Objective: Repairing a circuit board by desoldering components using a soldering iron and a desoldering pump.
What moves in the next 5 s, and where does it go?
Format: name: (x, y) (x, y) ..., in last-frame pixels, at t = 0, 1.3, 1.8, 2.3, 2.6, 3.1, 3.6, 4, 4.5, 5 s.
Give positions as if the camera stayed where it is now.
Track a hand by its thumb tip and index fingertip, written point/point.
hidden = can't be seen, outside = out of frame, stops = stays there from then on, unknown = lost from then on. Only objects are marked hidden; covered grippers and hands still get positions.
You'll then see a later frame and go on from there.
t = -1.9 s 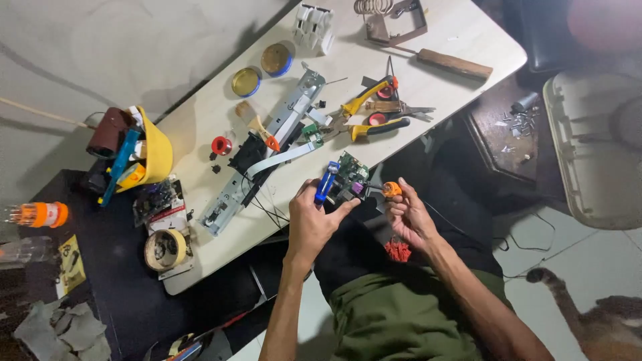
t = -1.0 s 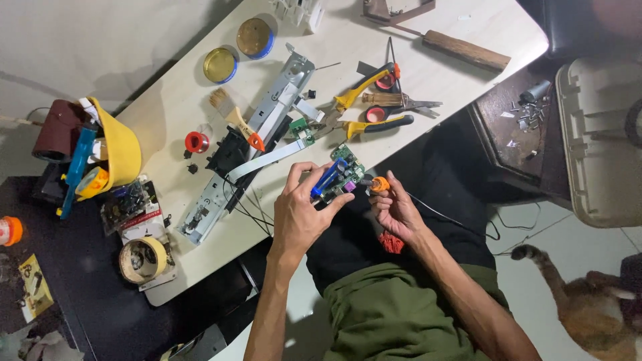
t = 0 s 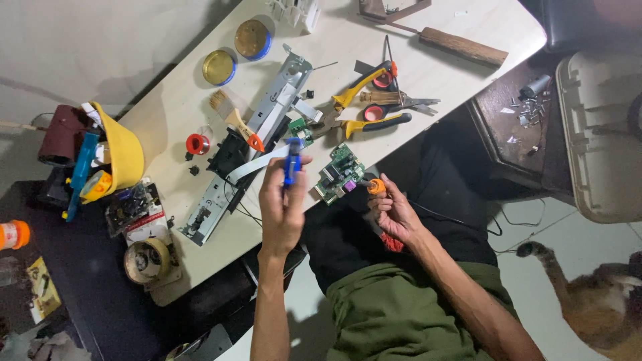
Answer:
orange soldering iron: (376, 187) (381, 186) (398, 186) (404, 181) (401, 182) (400, 180) (398, 181) (401, 180) (398, 181) (395, 186)
blue desoldering pump: (292, 166) (275, 164) (320, 176) (309, 172) stops
green circuit board with purple connector: (339, 173) (339, 173) (342, 166) (337, 159) stops
left hand: (306, 173)/(309, 162) (317, 170)/(301, 161) (347, 188)/(326, 180) (330, 178)/(318, 199) (330, 173)/(312, 204) (336, 168)/(314, 201) (336, 171)/(317, 201) (336, 173)/(314, 205) (332, 174)/(311, 205) (331, 173)/(309, 205)
right hand: (384, 177)/(374, 187) (389, 177)/(379, 187) (412, 174)/(397, 184) (424, 186)/(414, 170) (413, 188)/(408, 171) (409, 187)/(404, 172) (408, 187)/(402, 173) (410, 182)/(403, 165) (410, 185)/(403, 171) (404, 196)/(402, 180)

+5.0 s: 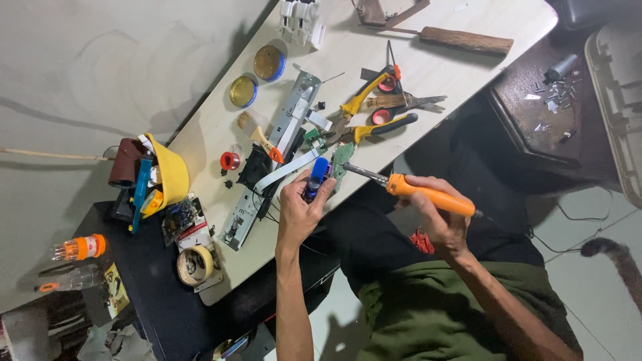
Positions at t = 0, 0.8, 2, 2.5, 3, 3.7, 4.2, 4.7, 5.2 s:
orange soldering iron: (399, 186) (390, 195) (393, 198) (393, 197) (420, 188) (402, 185) (394, 183) stops
blue desoldering pump: (316, 178) (312, 177) (313, 180) (314, 179) (350, 195) (357, 203) (346, 200) (341, 186) (339, 183)
green circuit board with purple connector: (341, 164) (342, 167) (347, 174) (348, 175) (348, 172) (357, 172) stops
left hand: (335, 178)/(318, 208) (332, 176)/(318, 208) (332, 183)/(326, 207) (332, 184)/(330, 204) (349, 202)/(339, 183) (366, 205)/(352, 185) (367, 201)/(353, 185) (364, 202)/(348, 170) (361, 201)/(348, 168)
right hand: (408, 195)/(406, 180) (395, 215)/(398, 195) (402, 212)/(403, 199) (403, 211)/(404, 200) (438, 184)/(423, 181) (413, 175)/(400, 183) (400, 173)/(393, 185) (401, 171)/(391, 180) (401, 173)/(390, 181)

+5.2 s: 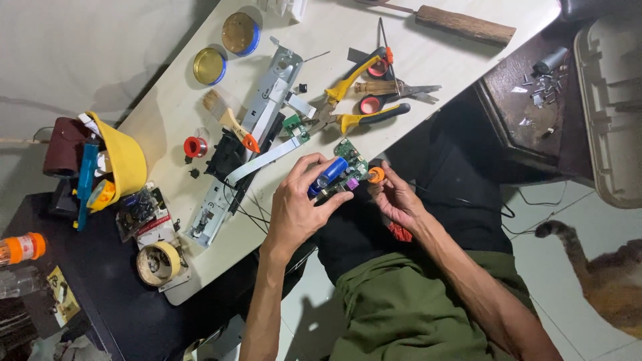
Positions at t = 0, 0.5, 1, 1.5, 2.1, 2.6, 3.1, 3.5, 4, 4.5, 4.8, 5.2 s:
blue desoldering pump: (328, 176) (327, 176) (326, 175) (260, 168) (292, 180) (296, 176) (294, 175) (296, 175) (292, 181) (286, 177) (285, 176) (281, 176)
left hand: (352, 196)/(338, 160) (351, 198)/(335, 163) (353, 198)/(335, 160) (261, 173)/(275, 149) (306, 180)/(301, 157) (312, 177)/(302, 154) (311, 177)/(302, 154) (312, 176)/(306, 155) (307, 182)/(308, 170) (302, 178)/(303, 169) (301, 176)/(304, 167) (295, 174)/(297, 167)
right hand: (386, 162)/(375, 170) (387, 163)/(378, 169) (389, 162)/(378, 168) (387, 162)/(376, 167) (387, 165)/(378, 168) (387, 164)/(376, 168) (387, 164)/(376, 168) (387, 165)/(377, 169) (381, 168)/(375, 169) (384, 170)/(376, 171) (383, 170)/(373, 173) (386, 173)/(387, 181)

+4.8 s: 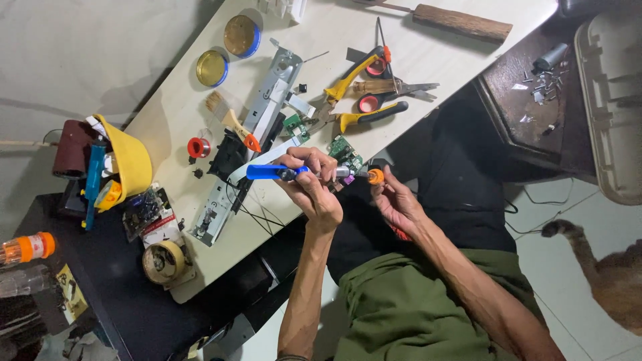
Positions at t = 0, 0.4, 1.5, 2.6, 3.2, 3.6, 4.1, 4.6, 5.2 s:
blue desoldering pump: (287, 173) (283, 174) (281, 171) (315, 189) (312, 186) (307, 184) (303, 182) (300, 181) (298, 180)
left hand: (303, 173)/(306, 165) (297, 172)/(298, 165) (294, 169)/(296, 164) (334, 194)/(327, 178) (332, 185)/(323, 175) (324, 182)/(319, 174) (319, 182)/(316, 173) (315, 179)/(312, 171) (314, 174)/(311, 171)
right hand: (386, 168)/(376, 172) (389, 171)/(390, 179) (388, 170)/(378, 173) (382, 172)/(380, 174) (380, 169)/(377, 173) (378, 167)/(380, 174) (377, 168)/(379, 176) (376, 168)/(374, 175) (386, 171)/(381, 176)

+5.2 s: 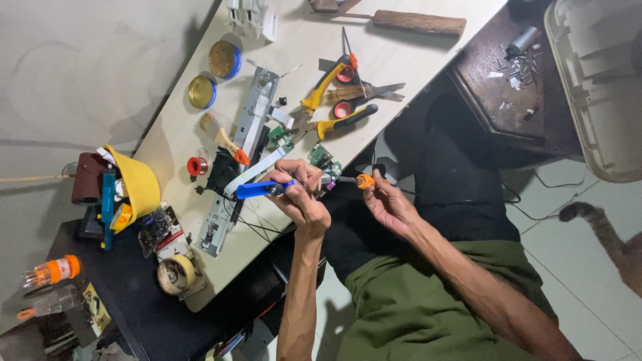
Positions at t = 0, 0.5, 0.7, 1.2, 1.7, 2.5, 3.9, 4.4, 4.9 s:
left hand: (288, 182)/(288, 179) (286, 181)/(287, 178) (286, 183)/(287, 177) (286, 183)/(286, 177) (286, 188)/(286, 181) (291, 196)/(287, 188) (291, 185)/(289, 181) (289, 184)/(287, 179) (285, 186)/(284, 177)

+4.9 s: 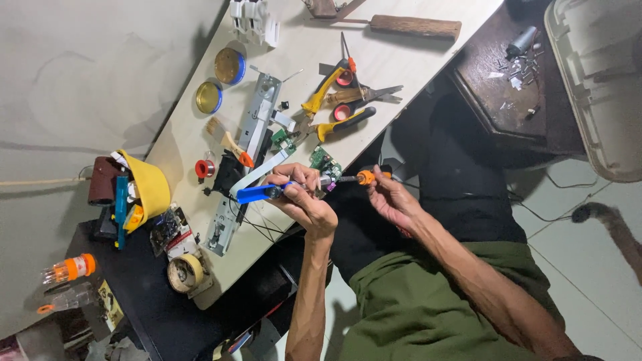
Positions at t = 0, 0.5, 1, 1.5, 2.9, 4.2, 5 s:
orange soldering iron: (365, 178) (366, 176) (364, 178) (364, 179) (369, 175) (401, 180) (428, 170)
blue desoldering pump: (275, 191) (273, 190) (274, 192) (274, 191) (262, 188) (233, 247) (232, 257)
green circuit board with purple connector: (324, 165) (324, 165) (324, 165) (324, 165) (324, 165) (263, 202) (255, 196)
left hand: (286, 187)/(285, 178) (286, 182)/(285, 178) (286, 187)/(284, 180) (285, 185)/(283, 178) (300, 190)/(283, 180) (281, 229)/(219, 238) (263, 251)/(250, 232)
right hand: (373, 167)/(374, 174) (374, 164)/(374, 171) (370, 167)/(374, 176) (373, 168)/(377, 176) (377, 162)/(377, 171) (407, 166)/(397, 176) (459, 159)/(425, 157)

